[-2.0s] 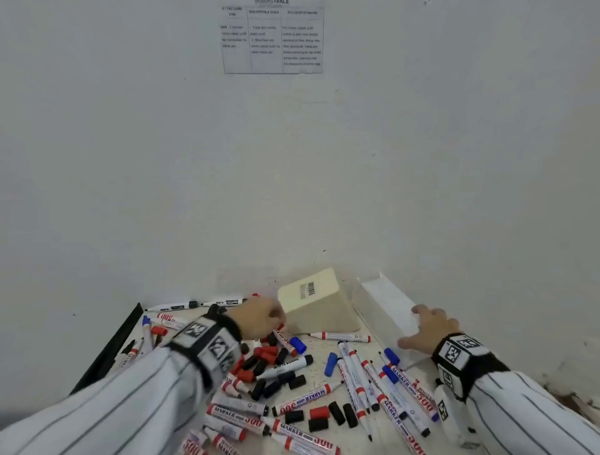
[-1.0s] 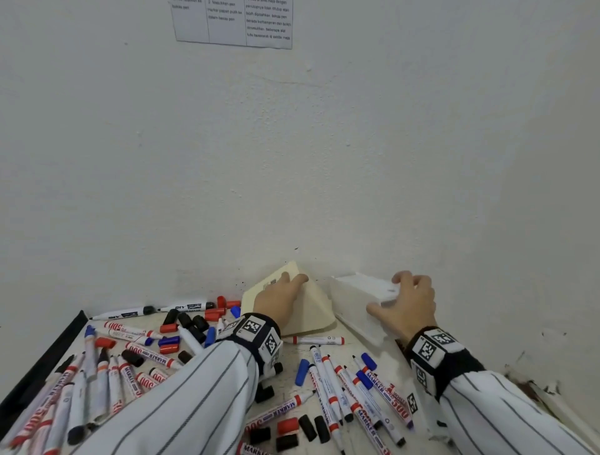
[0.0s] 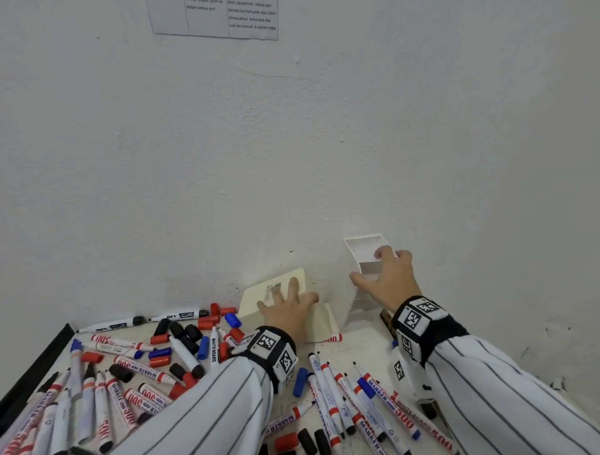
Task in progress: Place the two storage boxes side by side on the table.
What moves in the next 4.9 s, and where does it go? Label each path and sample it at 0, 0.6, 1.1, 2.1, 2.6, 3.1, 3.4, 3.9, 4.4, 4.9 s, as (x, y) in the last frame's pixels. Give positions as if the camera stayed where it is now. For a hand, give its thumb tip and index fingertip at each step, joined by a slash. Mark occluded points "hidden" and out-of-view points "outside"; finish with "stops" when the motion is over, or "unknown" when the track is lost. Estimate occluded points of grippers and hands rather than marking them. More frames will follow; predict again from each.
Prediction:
cream storage box: (283, 308) (279, 310) (279, 297) (265, 298) (263, 298) (278, 296) (272, 296) (270, 292) (264, 295) (325, 290)
white storage box: (366, 280) (358, 293) (359, 289) (359, 289) (359, 289) (357, 290) (357, 290) (357, 290) (337, 291) (377, 288)
left hand: (295, 327)/(312, 298) (300, 327)/(307, 293) (298, 299)/(298, 277) (301, 332)/(300, 288) (283, 310)/(294, 282) (282, 292)/(285, 273) (271, 284)/(274, 272) (303, 308)/(277, 272) (286, 284)/(272, 258) (308, 267)/(312, 261)
right hand: (352, 277)/(374, 256) (339, 269)/(367, 258) (343, 269)/(366, 255) (343, 264)/(364, 251) (343, 265)/(364, 251) (342, 265)/(362, 252) (341, 264)/(361, 252) (342, 264)/(361, 252) (324, 273)/(342, 260) (361, 268)/(381, 257)

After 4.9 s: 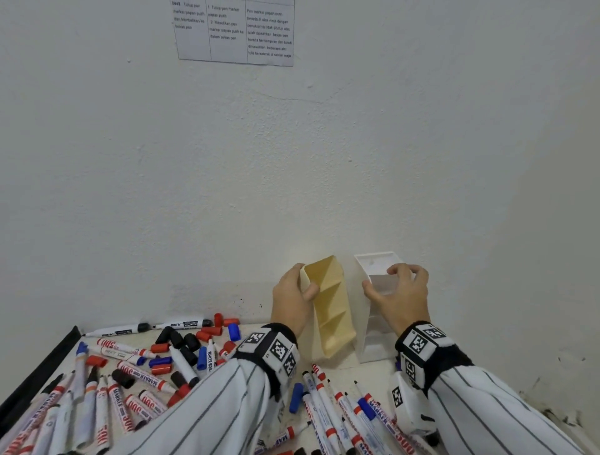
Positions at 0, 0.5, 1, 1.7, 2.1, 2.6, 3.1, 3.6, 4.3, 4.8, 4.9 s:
cream storage box: (328, 306) (340, 334) (340, 322) (342, 318) (311, 318) (345, 320) (326, 321) (344, 319) (337, 317) stops
white storage box: (380, 306) (387, 308) (386, 307) (390, 307) (381, 308) (396, 305) (380, 309) (394, 309) (380, 298) stops
left hand: (312, 281)/(316, 276) (330, 294)/(325, 289) (320, 314)/(323, 312) (322, 318)/(331, 301) (290, 312)/(295, 308) (324, 313)/(334, 298) (300, 311)/(314, 303) (326, 315)/(329, 298) (318, 318)/(322, 301) (323, 317)/(314, 299) (318, 318)/(317, 298)
right hand: (364, 285)/(385, 275) (369, 286)/(391, 278) (366, 300)/(393, 272) (371, 297)/(400, 278) (366, 297)/(396, 275) (378, 292)/(409, 274) (365, 297)/(395, 277) (374, 295)/(404, 279) (362, 295)/(389, 275) (364, 291)/(392, 268) (364, 290)/(392, 264)

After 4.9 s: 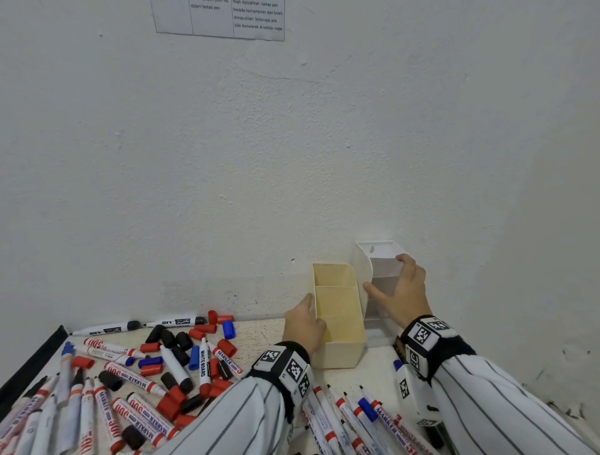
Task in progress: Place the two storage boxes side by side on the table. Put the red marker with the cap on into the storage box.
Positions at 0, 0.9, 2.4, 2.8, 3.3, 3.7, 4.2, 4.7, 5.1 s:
cream storage box: (337, 315) (325, 315) (315, 313) (319, 318) (313, 318) (312, 318) (304, 320) (299, 332) (299, 332)
white storage box: (379, 291) (369, 289) stops
red whiteboard marker: hidden hidden (286, 344) (256, 331) (246, 324) (234, 325) (190, 325) (129, 373) (133, 387)
red marker cap: hidden hidden hidden hidden hidden hidden hidden (212, 394) (203, 372)
left hand: (316, 315)/(315, 293) (299, 315)/(307, 298) (280, 349)/(272, 341) (262, 341)/(251, 338) (248, 351)/(240, 345) (236, 354)/(228, 349) (180, 343)/(178, 347) (132, 369)/(133, 382) (126, 391)/(128, 399)
right hand: (364, 285)/(394, 257) (373, 284)/(387, 254) (314, 347)/(318, 350) (321, 352)/(320, 353) (316, 352)/(308, 349) (315, 350)/(306, 346) (297, 345)/(295, 333) (212, 403)/(212, 388) (206, 393)/(201, 398)

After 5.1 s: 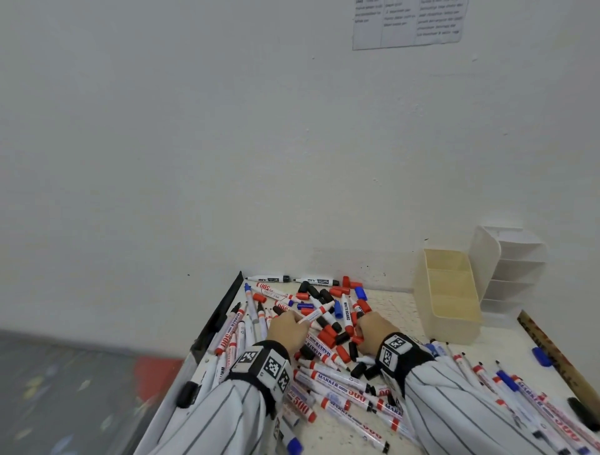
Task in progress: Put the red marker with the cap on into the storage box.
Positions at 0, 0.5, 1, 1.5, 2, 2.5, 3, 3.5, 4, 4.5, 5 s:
red whiteboard marker: (316, 314) (335, 320) (361, 325) (394, 319) (425, 295) (464, 281) (467, 289) stops
red marker cap: (357, 317) (375, 297) (387, 311) (411, 311) (451, 269) (472, 269) (472, 284) stops
black whiteboard marker: (386, 359) (386, 359) (386, 359) (386, 359) (386, 359) (386, 359) (388, 359) (367, 297) (297, 305) (269, 335) (278, 345)
left hand: (308, 317)/(308, 324) (328, 323)/(328, 325) (351, 327)/(353, 332) (392, 320)/(396, 337) (394, 325)/(385, 319) (363, 347)/(362, 345) (368, 353)/(359, 344) (356, 281)/(357, 284) (293, 300)/(304, 315) (268, 348)/(263, 328) (280, 350)/(274, 338)
right hand: (357, 334)/(358, 335) (371, 299)/(368, 291) (385, 314)/(381, 308) (408, 291)/(414, 316) (441, 265)/(438, 271) (465, 271)/(463, 266) (472, 289)/(470, 277) (431, 312)/(425, 309) (381, 384)/(365, 371) (352, 353)/(337, 343) (355, 351)/(344, 340)

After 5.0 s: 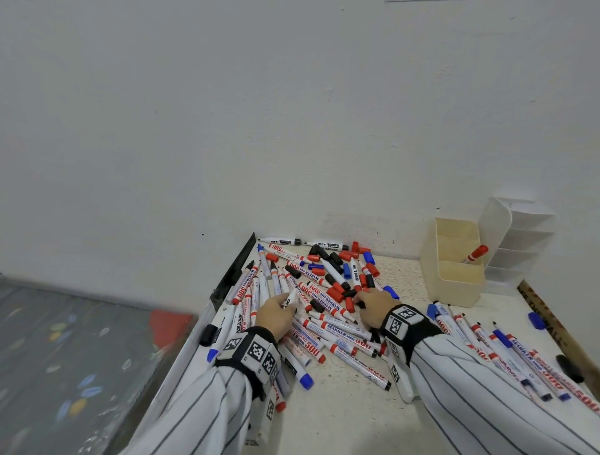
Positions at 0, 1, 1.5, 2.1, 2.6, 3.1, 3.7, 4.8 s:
black whiteboard marker: (291, 298) (293, 282) (300, 282) (299, 279) (302, 270) (305, 270) (348, 287) (437, 328)
black marker cap: hidden hidden (338, 247) (338, 251) (332, 252) (339, 236) (371, 265) (476, 308)
left hand: (294, 301)/(288, 291) (296, 286)/(294, 279) (301, 286)/(299, 279) (301, 285)/(296, 274) (304, 275)/(301, 266) (312, 277)/(303, 265) (349, 297)/(346, 280) (440, 336)/(437, 312)
right hand: (363, 307)/(352, 298) (323, 261)/(328, 256) (334, 253)/(335, 253) (341, 265)/(334, 252) (335, 259)/(327, 252) (334, 239)/(336, 233) (367, 271)/(365, 261) (478, 307)/(468, 299)

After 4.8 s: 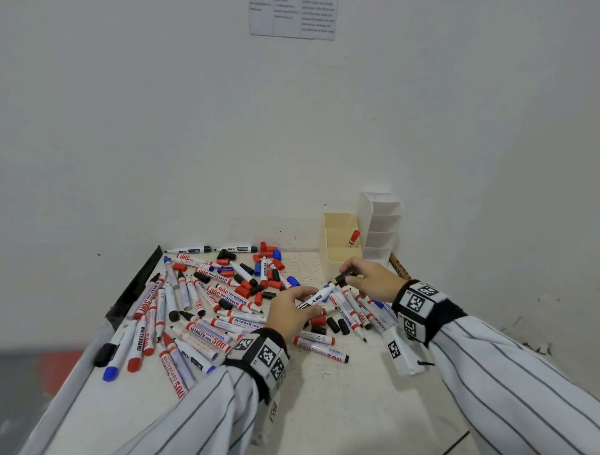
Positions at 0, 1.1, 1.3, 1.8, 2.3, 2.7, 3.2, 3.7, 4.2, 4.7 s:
black whiteboard marker: (316, 298) (295, 301) (295, 298) (307, 284) (316, 281) (325, 279) (321, 278) (317, 285) (322, 289) (327, 285)
black marker cap: (344, 278) (311, 290) (310, 288) (316, 275) (324, 273) (332, 270) (332, 268) (334, 274) (334, 281) (339, 278)
left hand: (319, 305)/(318, 287) (304, 299)/(301, 290) (301, 295)/(298, 289) (312, 274)/(315, 292) (319, 272)/(321, 293) (328, 270)/(334, 289) (318, 279)/(329, 281) (327, 281)/(326, 270) (329, 282)/(332, 287) (336, 279)/(335, 283)
right hand: (345, 276)/(339, 272) (307, 281)/(310, 285) (308, 276)/(306, 283) (312, 258)/(318, 275) (322, 259)/(326, 274) (328, 258)/(331, 268) (332, 262)/(326, 263) (330, 254)/(336, 277) (336, 267)/(340, 282) (341, 264)/(344, 279)

